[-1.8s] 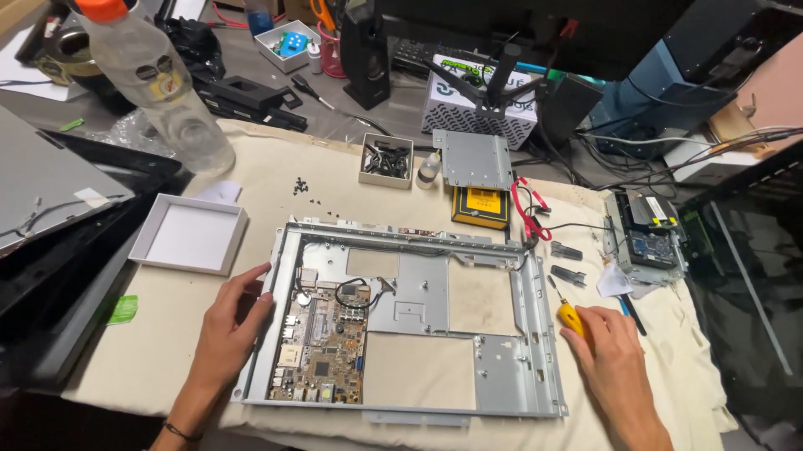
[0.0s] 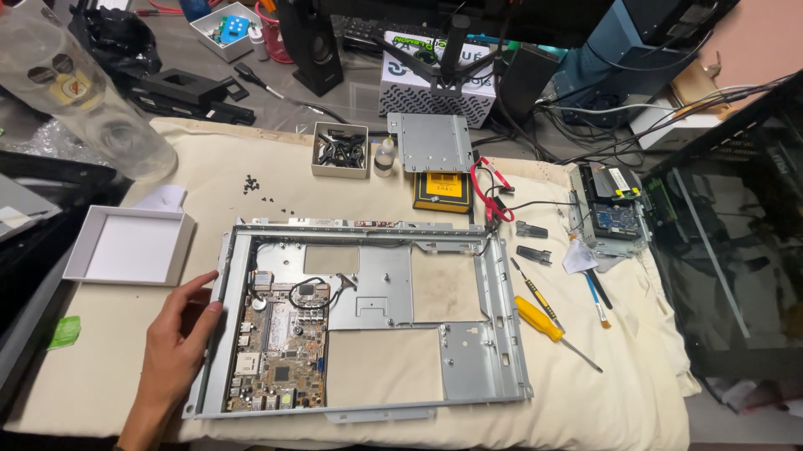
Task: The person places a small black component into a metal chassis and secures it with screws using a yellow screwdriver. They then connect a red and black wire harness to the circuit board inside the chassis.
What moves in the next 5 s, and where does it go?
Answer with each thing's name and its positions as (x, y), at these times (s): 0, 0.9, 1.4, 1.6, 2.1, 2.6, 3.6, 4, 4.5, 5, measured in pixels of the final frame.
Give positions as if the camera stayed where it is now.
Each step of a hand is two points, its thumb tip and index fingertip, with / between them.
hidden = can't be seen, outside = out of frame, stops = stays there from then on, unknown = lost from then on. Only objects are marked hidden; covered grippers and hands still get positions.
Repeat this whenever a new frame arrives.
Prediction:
small black component with white label: (610, 182) (624, 190) (588, 200) (514, 253) (437, 330) (446, 335) (473, 352) stops
left hand: (216, 308)/(215, 276) (397, 310)/(412, 286) (393, 310)/(405, 289) (390, 306)/(404, 285) (422, 353)/(438, 300) (440, 363)/(452, 308) (475, 378)/(472, 335) (474, 377)/(473, 334) (472, 386)/(471, 326) (471, 384)/(472, 326)

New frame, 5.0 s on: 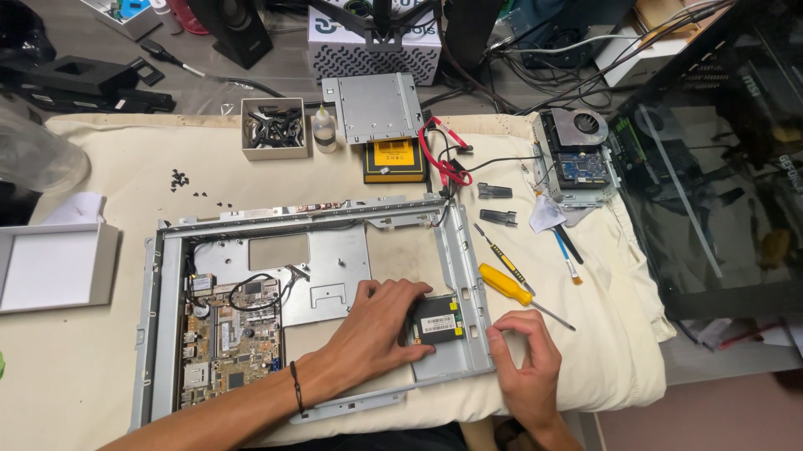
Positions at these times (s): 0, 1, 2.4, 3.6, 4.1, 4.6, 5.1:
yellow screwdriver: (522, 296) (511, 267) (218, 163) (401, 313) (415, 317) (424, 321) (452, 327)
tiny black screw: hidden hidden (163, 206) (297, 348) (310, 349) (325, 340) (360, 331)
left hand: (434, 354)/(430, 296) (279, 300)/(281, 285) (140, 267)/(145, 252) (298, 363)/(298, 346) (307, 357)/(305, 346) (326, 353)/(322, 336) (333, 352)/(327, 319)
right hand: (493, 330)/(497, 329) (512, 287)/(527, 273) (222, 165)/(237, 134) (419, 318)/(428, 281) (433, 320)/(442, 287) (441, 332)/(452, 292) (466, 345)/(482, 305)

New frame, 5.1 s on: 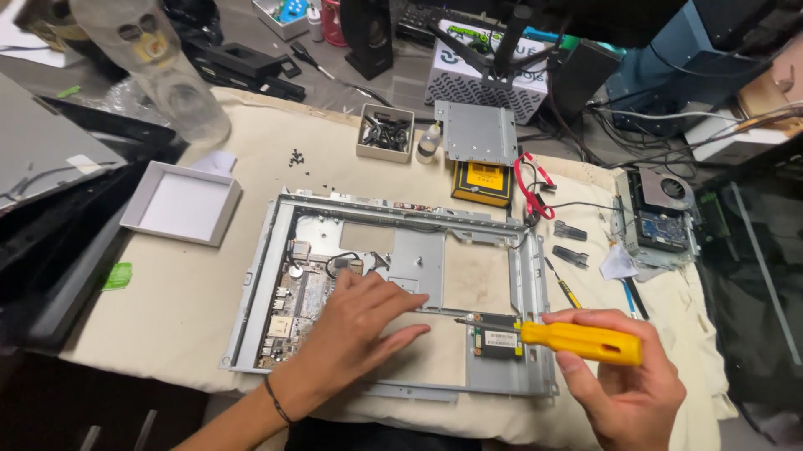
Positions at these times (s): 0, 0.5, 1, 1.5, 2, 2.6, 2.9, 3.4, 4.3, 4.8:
yellow screwdriver: (547, 335) (528, 319) (517, 314) (511, 320) (510, 319) (507, 304) (507, 308) stops
left hand: (427, 333)/(427, 303) (353, 272)/(357, 250) (338, 264)/(338, 248) stops
right hand: (561, 353)/(582, 321) (530, 333)/(543, 300) (519, 329)/(531, 296) (513, 337)/(524, 304) (511, 335)/(522, 302) (501, 308)/(515, 272) (507, 309)/(511, 277) (511, 314)/(507, 278) (503, 313)/(518, 283) (514, 318)/(512, 288)

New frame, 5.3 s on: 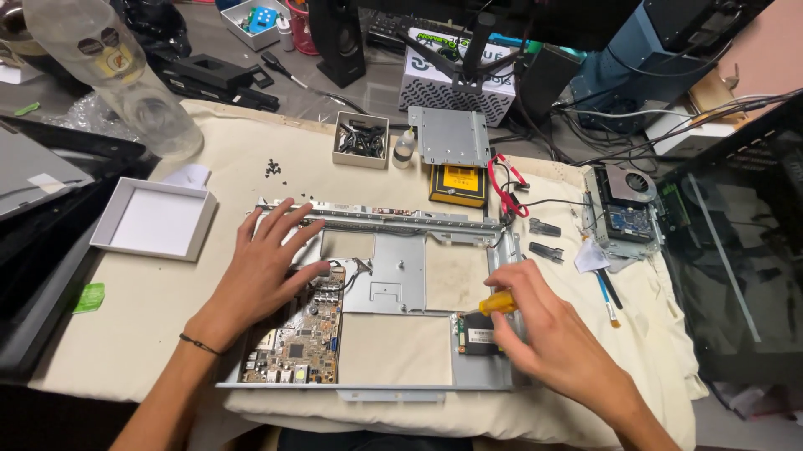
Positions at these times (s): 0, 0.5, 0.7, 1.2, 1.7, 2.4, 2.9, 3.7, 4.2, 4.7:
left hand: (325, 266)/(324, 224) (363, 269)/(357, 212) stops
right hand: (493, 311)/(492, 287) (494, 314)/(508, 284) (499, 308)/(505, 289) (488, 311)/(484, 286) (481, 302)/(479, 282) (477, 299)/(492, 290) (480, 312)/(481, 304) (486, 311)/(492, 302) (487, 317)/(491, 309) (488, 314)/(506, 309)

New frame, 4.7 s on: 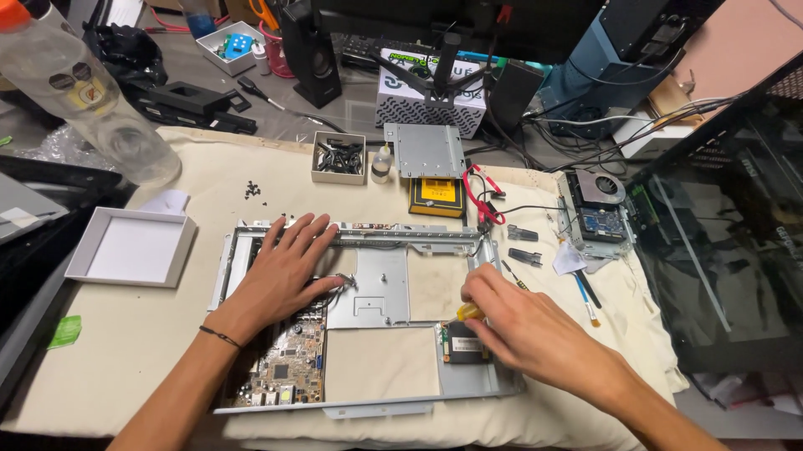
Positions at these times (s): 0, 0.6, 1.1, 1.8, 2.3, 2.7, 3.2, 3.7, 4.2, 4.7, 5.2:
yellow screwdriver: (465, 313) (459, 309) (307, 179) (284, 180) (325, 181) (494, 269) (568, 338) (559, 342) (566, 350) (554, 342) (548, 341)
tiny black screw: hidden hidden hidden (244, 196) (264, 192) (416, 293) (492, 340) (491, 332) (494, 336) (486, 328) (488, 331)
left hand: (342, 282)/(336, 227) (342, 277)/(335, 223) (342, 274)/(332, 224) (342, 272)/(332, 226) (340, 271)/(331, 220) (341, 276)/(334, 223) (336, 276)/(334, 226) (372, 304)/(375, 262) (463, 363)/(452, 321) stops
right hand: (465, 319)/(482, 313) (455, 320)/(451, 299) (306, 192)/(320, 171) (285, 186)/(295, 166) (326, 186)/(344, 166) (510, 255)/(524, 242) (584, 330)/(594, 328) (569, 344)/(585, 336) (574, 353)/(593, 346) (561, 346)/(580, 339) (553, 346)/(571, 337)

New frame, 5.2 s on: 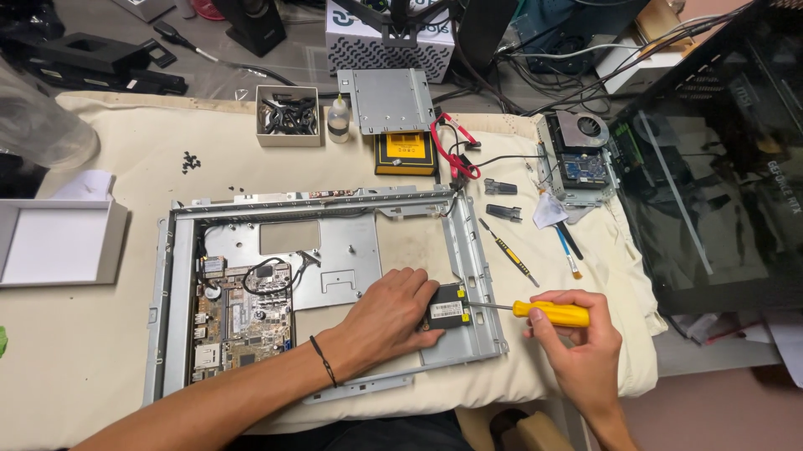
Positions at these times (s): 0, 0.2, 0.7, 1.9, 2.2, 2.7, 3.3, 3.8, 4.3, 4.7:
yellow screwdriver: (529, 309) (529, 310) (531, 309) (529, 315) (526, 319) (522, 326) (525, 327) (511, 317) (501, 311) (491, 300)
tiny black screw: (467, 303) (467, 304) (466, 304) (453, 313) (451, 313) (448, 317) (463, 310) (463, 305) (461, 305) hidden
left hand: (442, 335)/(429, 295) (443, 335)/(429, 293) (443, 335)/(430, 293) (451, 320)/(445, 314) (450, 320)/(446, 315) (447, 321)/(441, 317) (448, 333)/(445, 291) stops
right hand: (535, 315)/(553, 304) (534, 314)/(553, 304) (538, 312)/(556, 303) (546, 311)/(560, 306) (540, 322)/(560, 312) (532, 335)/(556, 324) (523, 334)/(551, 324) (508, 322)/(529, 314) (498, 318)/(513, 302) (493, 316)/(489, 293)

